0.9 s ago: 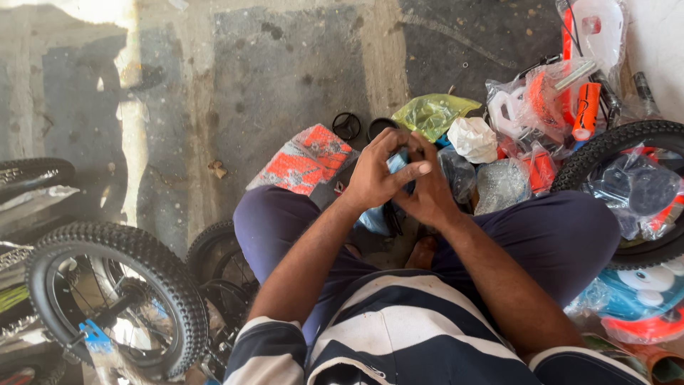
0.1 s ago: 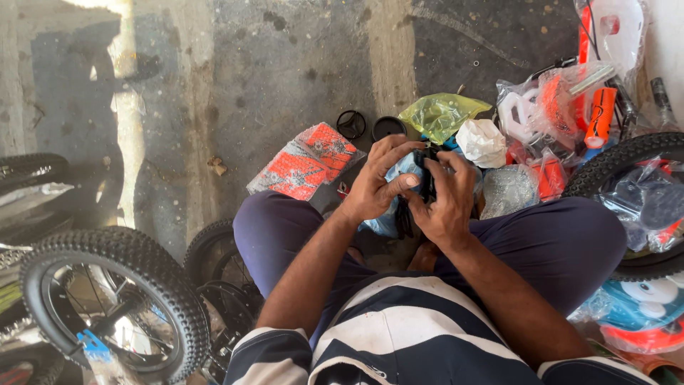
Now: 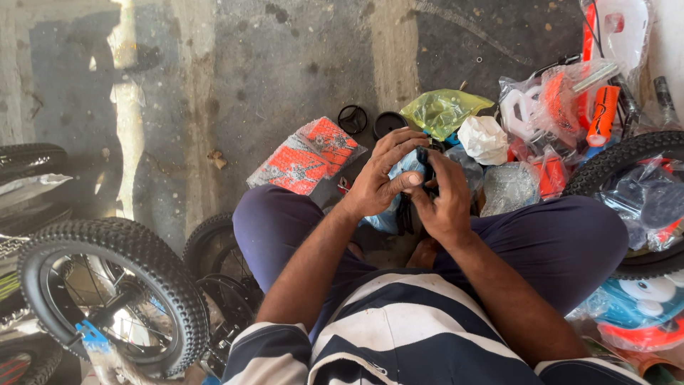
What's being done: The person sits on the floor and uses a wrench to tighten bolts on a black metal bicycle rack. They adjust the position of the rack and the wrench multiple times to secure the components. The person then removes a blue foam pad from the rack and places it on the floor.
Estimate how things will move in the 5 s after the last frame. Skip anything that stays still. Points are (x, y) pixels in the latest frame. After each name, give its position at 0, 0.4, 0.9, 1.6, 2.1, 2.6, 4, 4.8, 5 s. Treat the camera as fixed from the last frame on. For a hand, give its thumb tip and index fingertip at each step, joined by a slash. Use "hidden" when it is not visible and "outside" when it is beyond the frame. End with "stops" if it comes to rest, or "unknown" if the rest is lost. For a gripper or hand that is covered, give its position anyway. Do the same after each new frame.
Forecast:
black metal rack in blue wrap: (393, 192) (395, 198) (397, 207) (374, 189) (233, 90) (155, 161) (183, 188) stops
clear bubble wrap piece: (510, 187) (510, 187) (510, 187) (510, 187) (510, 187) (510, 187) (501, 272) (511, 307) (511, 307)
bagged white and orange plastic parts: (543, 107) (543, 107) (543, 107) (543, 107) (543, 107) (543, 107) (543, 107) (546, 114) (558, 110)
small black knobby tire: (639, 203) (639, 203) (639, 203) (639, 203) (639, 203) (639, 203) (639, 203) (639, 203) outside
left hand: (421, 182)/(425, 144) (413, 176)/(425, 153) (421, 166)/(421, 162) (405, 182)/(390, 160) (193, 79)/(194, 61) (226, 167)/(221, 154) (286, 157)/(281, 148) (281, 164)/(276, 156) (282, 165)/(276, 157)
right hand: (404, 187)/(425, 151) (400, 178)/(415, 165) (409, 171)/(417, 172) (408, 163)/(419, 135) (432, 191)/(424, 182) (395, 237)/(397, 219) (518, 291)/(519, 269) (534, 188)/(543, 181) (538, 188)/(550, 183)

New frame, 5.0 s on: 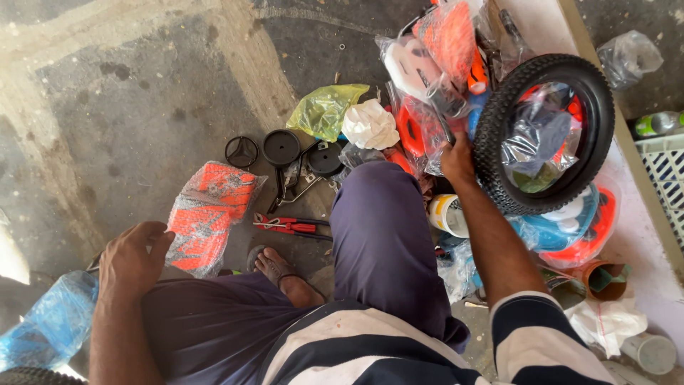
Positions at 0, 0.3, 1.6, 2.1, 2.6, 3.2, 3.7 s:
long black part in blue plastic bag: hidden hidden (481, 139) (472, 150) (478, 189) (512, 61) (272, 106)
bagged white and orange plastic parts: (430, 62) (441, 50) (396, 67) stops
small black knobby tire: (543, 135) (561, 127) (582, 136) (576, 147) (564, 137) (592, 172) (592, 172)
left hand: (169, 234)/(162, 228) (168, 230)/(161, 223) (171, 213)/(162, 204) (169, 217)/(160, 209) (172, 213)/(163, 204) (279, 183)/(263, 147) (223, 168)/(239, 156)
right hand: (445, 140)/(453, 131) (469, 120)/(475, 126) (493, 157)/(502, 140) (471, 177)/(489, 159) (492, 176)/(501, 162) (612, 47)/outside (422, 193)/(433, 188)

